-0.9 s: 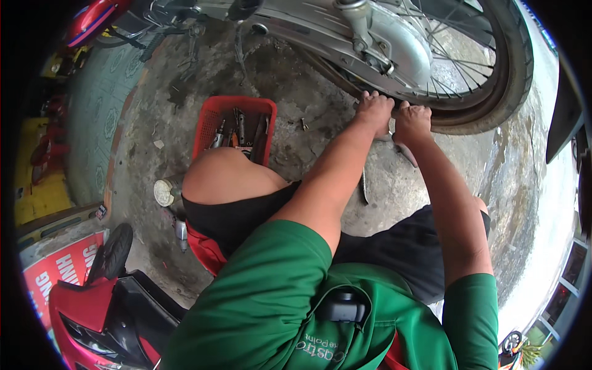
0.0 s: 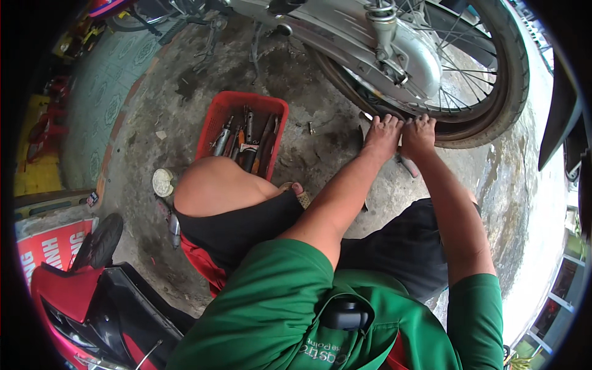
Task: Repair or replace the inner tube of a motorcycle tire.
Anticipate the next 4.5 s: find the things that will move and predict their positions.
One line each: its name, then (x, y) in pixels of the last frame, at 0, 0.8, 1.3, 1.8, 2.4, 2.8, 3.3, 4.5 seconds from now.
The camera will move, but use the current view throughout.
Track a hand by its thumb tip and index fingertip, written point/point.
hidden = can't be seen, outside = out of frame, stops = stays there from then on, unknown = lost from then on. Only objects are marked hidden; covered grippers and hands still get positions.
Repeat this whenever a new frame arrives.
black rubber inner tube: hidden (410, 176) (411, 179) (411, 147) (416, 164) (387, 130) (377, 121) (376, 119)
spoked motorcycle wheel with black tire: (449, 69) (461, 78) (461, 78) (456, 57) (426, 44) (435, 51) (463, 82) (465, 67)
left hand: (396, 134)/(401, 126) (393, 139)/(394, 120) (378, 190)/(369, 169) (450, 105)/(449, 101) (424, 174)/(411, 133) (456, 110)/(455, 99) (459, 120)/(452, 109) (484, 106)/(476, 90)
right hand: (405, 144)/(413, 127) (394, 208)/(409, 190) (507, 156)/(503, 152) (488, 124)/(489, 122) (454, 124)/(471, 116) (457, 127)/(477, 121) (499, 109)/(512, 108) (492, 90)/(512, 78)

